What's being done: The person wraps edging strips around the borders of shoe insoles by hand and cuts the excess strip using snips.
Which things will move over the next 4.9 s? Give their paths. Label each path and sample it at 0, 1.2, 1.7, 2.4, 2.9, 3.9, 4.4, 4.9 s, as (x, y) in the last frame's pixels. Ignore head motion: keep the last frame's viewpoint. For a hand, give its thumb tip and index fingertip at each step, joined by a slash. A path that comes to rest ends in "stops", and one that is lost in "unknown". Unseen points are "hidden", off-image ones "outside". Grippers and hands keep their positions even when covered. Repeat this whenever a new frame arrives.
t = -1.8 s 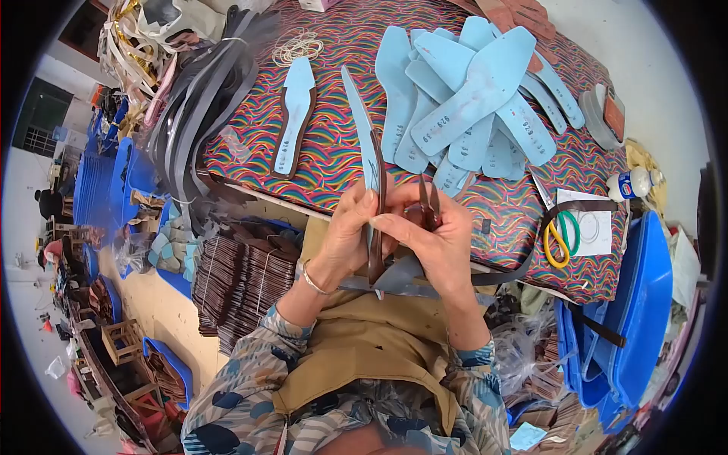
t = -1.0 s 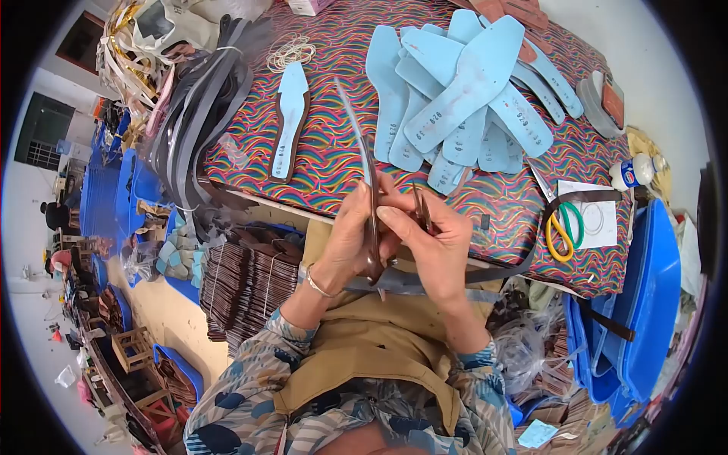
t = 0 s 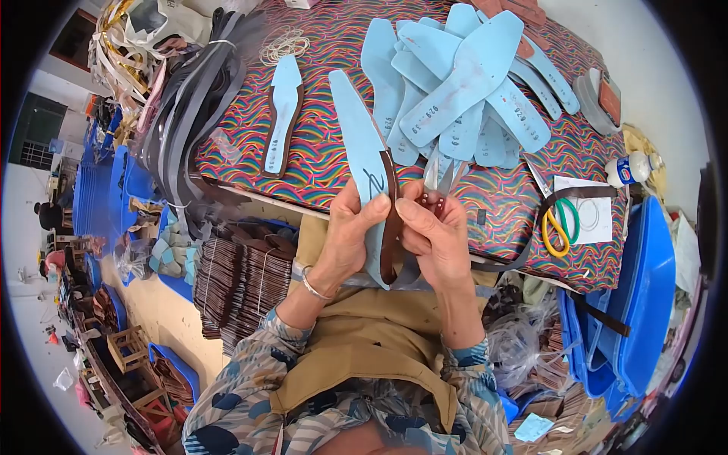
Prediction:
blue insole with handwritten mark: (370, 173) (372, 176) (352, 171) (310, 159) (297, 177) (360, 238) (368, 247) (375, 249)
brown edging strip with grey back: (487, 267) (498, 269) (491, 270) (489, 275) (487, 281) (429, 274) (426, 249) (492, 269)
small thread snips: (435, 188) (459, 178) (437, 217) (409, 263) (417, 258) (437, 245) (500, 237) hidden
left hand: (386, 193)/(386, 171) (391, 195)/(389, 180) (365, 177)/(368, 168) (343, 156)/(364, 160) (341, 169)/(358, 165) (361, 268)/(368, 244) (382, 276)/(390, 251) (381, 199)/(396, 185)
right hand: (408, 204)/(409, 206) (406, 182)/(414, 183) (401, 244)/(404, 233) (410, 271)/(406, 242) (392, 253)/(389, 247) (435, 250)/(411, 248) (456, 253)/(468, 245) (402, 237)/(402, 233)

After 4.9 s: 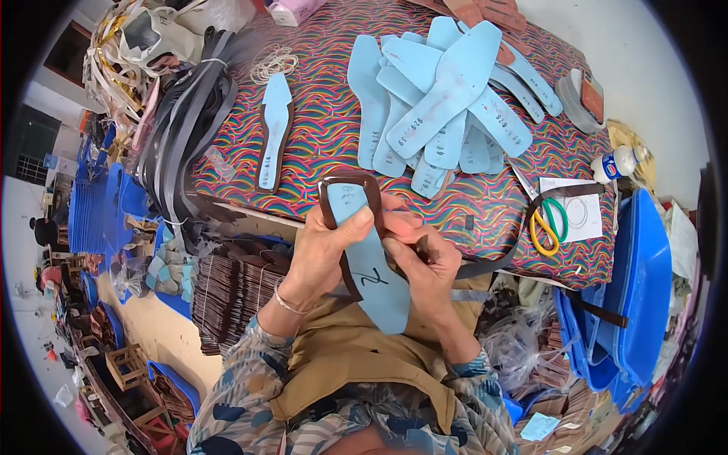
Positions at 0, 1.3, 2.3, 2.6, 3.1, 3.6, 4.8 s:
blue insole with handwritten mark: (366, 256) (368, 200) (356, 221) (328, 229) (264, 240) (309, 225) (358, 263)
brown edging strip with grey back: (478, 268) (422, 227) (441, 175) (441, 181) (435, 186) stops
small thread snips: hidden hidden (391, 208) (396, 209) (411, 250) (419, 241) hidden
left hand: (369, 208)/(383, 196) (368, 190)/(375, 175) (334, 178)/(340, 176) (335, 184)/(341, 178) (337, 199)/(342, 186) (361, 219)/(366, 196) (398, 250)/(407, 256)
right hand: (391, 244)/(391, 240) (439, 231)/(444, 214) (403, 219)/(394, 213) (406, 219)/(398, 215) (416, 243)/(405, 227) (389, 245)/(409, 255) (416, 201)/(433, 215)

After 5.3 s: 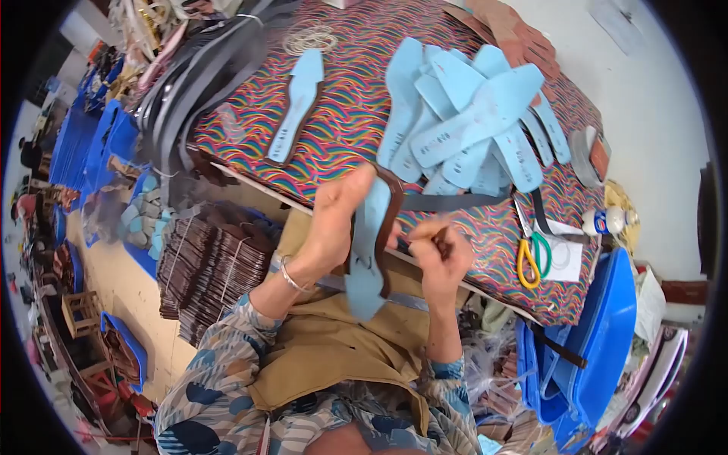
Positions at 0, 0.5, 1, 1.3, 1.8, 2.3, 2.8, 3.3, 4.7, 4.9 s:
blue insole with handwritten mark: (369, 241) (318, 137) (299, 97) (315, 98) stops
blue insole with printed numbers: (478, 118) (478, 118) (478, 118) (478, 118) (486, 116) (465, 102) (461, 106) (455, 107) (396, 208) (401, 204)
brown edging strip with grey back: (466, 201) (466, 201) (456, 202) (479, 209) (475, 195) (480, 177) (513, 142) (541, 202) (508, 219) (510, 227)
small thread snips: (441, 242) (415, 267) (388, 225) (389, 212) (494, 219) (487, 216) (513, 163) hidden (482, 219) (472, 217)
left hand: (357, 161)/(385, 200) (341, 237)/(356, 214) (283, 119)/(277, 111) (340, 112)/(336, 91) (478, 151)/(459, 105) (466, 133)/(442, 96) (457, 130)/(442, 97) (434, 131)/(450, 122) (409, 222)/(414, 213) (411, 212)/(415, 206)
right hand: (414, 240)/(413, 238) (409, 260)/(406, 248) (402, 223)/(397, 202) (408, 216)/(408, 203) (476, 207)/(482, 202) (478, 190)/(482, 190) (511, 157)/(518, 156) (546, 204)/(553, 188) (446, 219)/(444, 219) (436, 208)/(438, 203)

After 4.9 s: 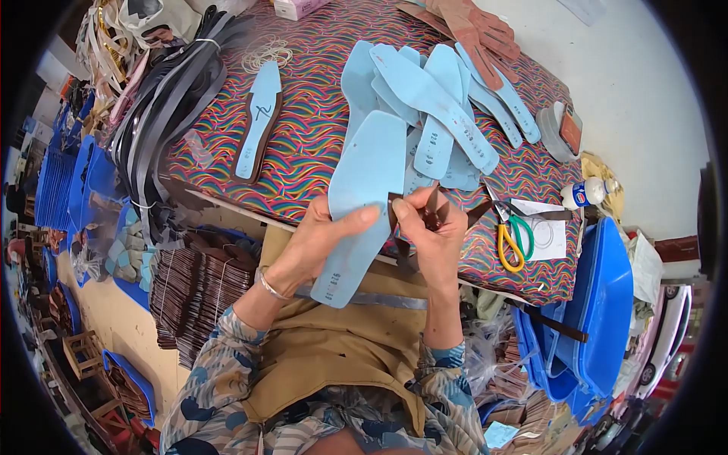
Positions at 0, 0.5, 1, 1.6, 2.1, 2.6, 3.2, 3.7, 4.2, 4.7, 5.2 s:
blue insole with printed numbers: (362, 207) (341, 174) (362, 163) (380, 190) (378, 181) (299, 153) (302, 172) (324, 187) (337, 233) (319, 247) (358, 272)
brown edging strip with grey back: (475, 214) (441, 232) (452, 227) (483, 236) (480, 241) (427, 229) (432, 245) (422, 228) (403, 248) (400, 248) (398, 242)
small thread snips: (436, 209) hidden hidden (446, 197) (461, 201) (397, 265) (400, 270) (442, 252) (465, 247) (489, 240) (452, 271)
left hand: (372, 213)/(377, 207) (347, 157)/(368, 158) (368, 177)/(392, 181) (406, 243)/(405, 243) (403, 236)/(408, 229) (350, 172)/(359, 159) (329, 164)/(344, 172) (380, 279)/(381, 257) (329, 241)/(336, 226) (314, 256)/(329, 240) (383, 262)/(385, 258)
right hand: (397, 206)/(399, 200) (373, 248)/(374, 234) (397, 220)/(391, 223) (411, 190)/(412, 186) (421, 190)/(417, 192) (403, 257)/(393, 237) (376, 257)/(382, 241) (421, 236)/(421, 229) (459, 252)/(451, 232) (450, 248)/(453, 243) (414, 262)/(418, 257)

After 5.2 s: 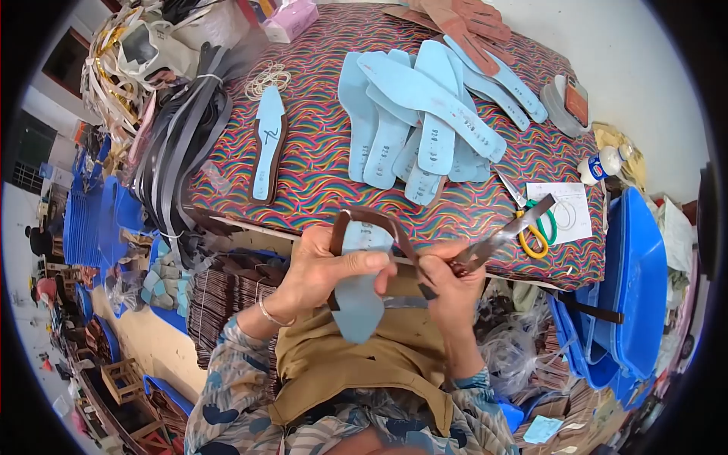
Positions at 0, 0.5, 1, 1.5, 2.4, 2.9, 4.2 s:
blue insole with printed numbers: (362, 273) (363, 244) (381, 238) (348, 203) (362, 227) (358, 227) (363, 236)
brown edging strip with grey back: (404, 241) (376, 228) (388, 206) (419, 212) (454, 196) (462, 195) (462, 195)
small thread snips: (461, 264) (426, 265) (430, 243) (423, 232) (411, 214) (422, 235) (430, 276)
left hand: (385, 262)/(390, 257) (360, 189)/(383, 191) (399, 227)/(412, 210) (350, 172)/(358, 170) (346, 186)/(357, 185) (367, 199)/(371, 193) (381, 221)/(379, 212)
right hand: (420, 259)/(425, 253) (389, 264)/(390, 258) (398, 236)/(400, 235) (490, 238)/(496, 230) (417, 217)/(407, 219) (425, 234)/(422, 221) (406, 264)/(426, 276)

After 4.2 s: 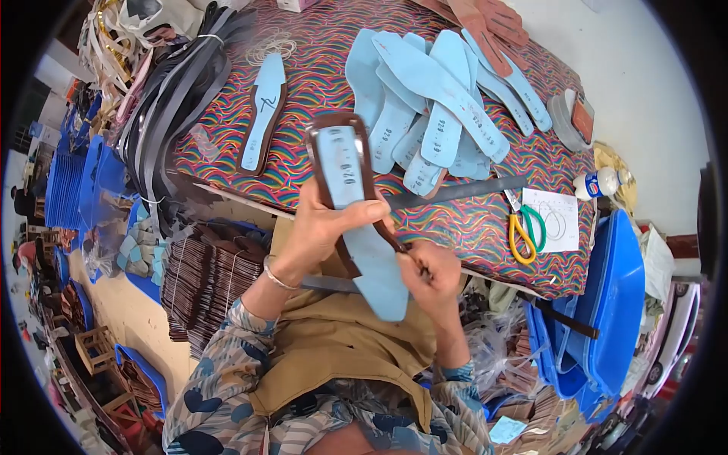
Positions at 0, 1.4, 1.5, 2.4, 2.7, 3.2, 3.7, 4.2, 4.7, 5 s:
blue insole with printed numbers: (359, 222) (374, 236) (368, 234) (356, 242) (333, 245) (235, 91) (267, 104) stops
blue insole with printed numbers: (445, 89) (445, 89) (445, 89) (445, 89) (445, 89) (445, 89) (445, 89) (445, 89) (432, 77) (364, 135)
brown edging strip with grey back: (457, 191) (457, 191) (457, 191) (457, 191) (457, 191) (457, 191) (449, 200) (500, 168) (498, 149) (426, 224)
small thread snips: (423, 271) (410, 236) (426, 225) (442, 190) (452, 183) (409, 211) (381, 218) (522, 167) (529, 142) (502, 159)
left hand: (384, 209)/(382, 198) (370, 180)/(367, 212) (375, 178)/(380, 212) (368, 215)/(394, 231) (333, 239)/(360, 215) (233, 99)/(241, 98) (257, 115)/(245, 95) (430, 162)/(437, 138) (431, 187)/(450, 157) (358, 106)/(383, 102)
right hand: (400, 255)/(419, 270) (377, 233)/(394, 217) (410, 224)/(402, 217) (411, 175)/(407, 187) (431, 169)/(430, 199) (392, 195)/(388, 202) (396, 222)/(390, 198) (506, 161)/(512, 156) (497, 141)/(501, 145) (405, 227)/(423, 234)

